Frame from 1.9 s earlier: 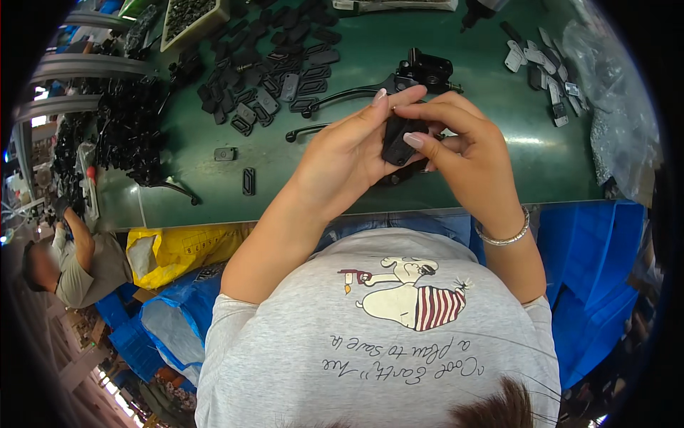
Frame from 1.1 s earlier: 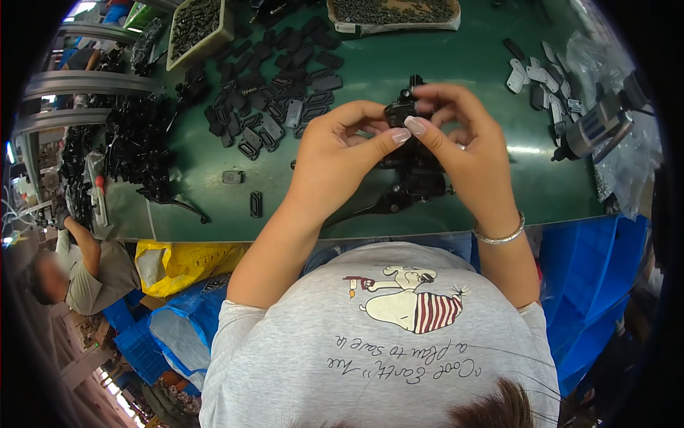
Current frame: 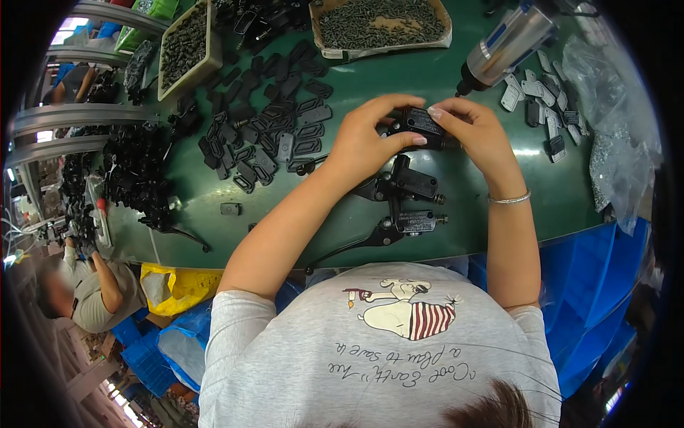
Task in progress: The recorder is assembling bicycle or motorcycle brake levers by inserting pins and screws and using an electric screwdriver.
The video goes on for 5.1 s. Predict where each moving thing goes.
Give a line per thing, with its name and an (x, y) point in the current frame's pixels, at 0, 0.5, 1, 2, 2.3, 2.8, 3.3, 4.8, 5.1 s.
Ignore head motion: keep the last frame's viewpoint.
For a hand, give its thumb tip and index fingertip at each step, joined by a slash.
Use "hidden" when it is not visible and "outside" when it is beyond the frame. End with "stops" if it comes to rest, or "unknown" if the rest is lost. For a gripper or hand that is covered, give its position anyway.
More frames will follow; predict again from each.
left hand: (421, 142)/(419, 106) (415, 133)/(414, 107) (362, 45)/(357, 44) (429, 125)/(410, 126) (427, 129)/(410, 128) (426, 125)/(414, 118) (370, 41)/(363, 35) (408, 181)/(393, 169) (411, 185)/(398, 172)
right hand: (432, 111)/(430, 115) (430, 79)/(423, 69) (382, 39)/(385, 32) (443, 108)/(446, 118) (434, 112)/(436, 120) (438, 105)/(437, 108) (386, 33)/(385, 27) (427, 166)/(429, 171) (423, 168)/(427, 169)

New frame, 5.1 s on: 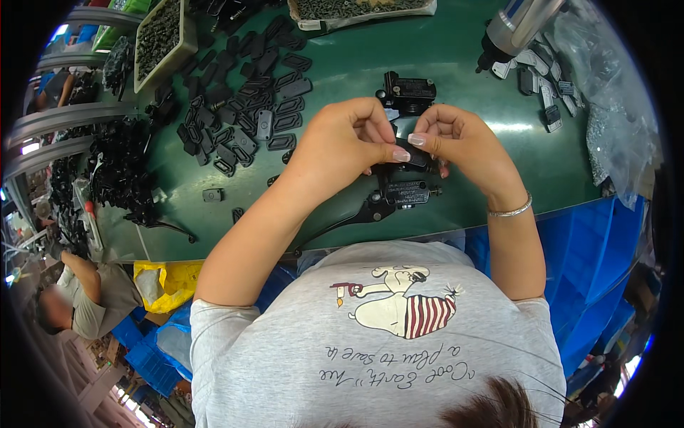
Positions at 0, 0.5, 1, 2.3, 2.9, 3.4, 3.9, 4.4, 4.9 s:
left hand: (399, 156)/(384, 142) (406, 151)/(390, 137) (408, 141)/(386, 139) (341, 15)/(333, 11) (326, 12)/(324, 11) (316, 4)/(313, 4) (358, 172)/(357, 168) (403, 198)/(390, 197) (398, 191)/(388, 191)
right hand: (411, 137)/(416, 138) (415, 144)/(415, 149) (413, 132)/(414, 139) outside outside (411, 26)/(410, 31) (440, 183)/(439, 178) (423, 184)/(420, 181) (422, 179)/(414, 178)

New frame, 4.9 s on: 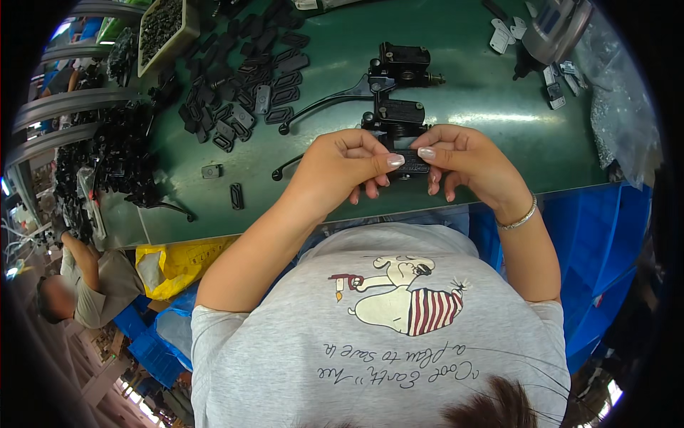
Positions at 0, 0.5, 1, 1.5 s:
silver electric screwdriver: (554, 30) (554, 30) (550, 44) (496, 133)
left hand: (398, 161)/(388, 161) (402, 163)/(399, 152) (404, 169)/(411, 156) (408, 172)/(416, 160)
right hand: (423, 149)/(416, 150) (494, 112)/(499, 109) (571, 65)/(536, 14) (589, 251)/(541, 106)

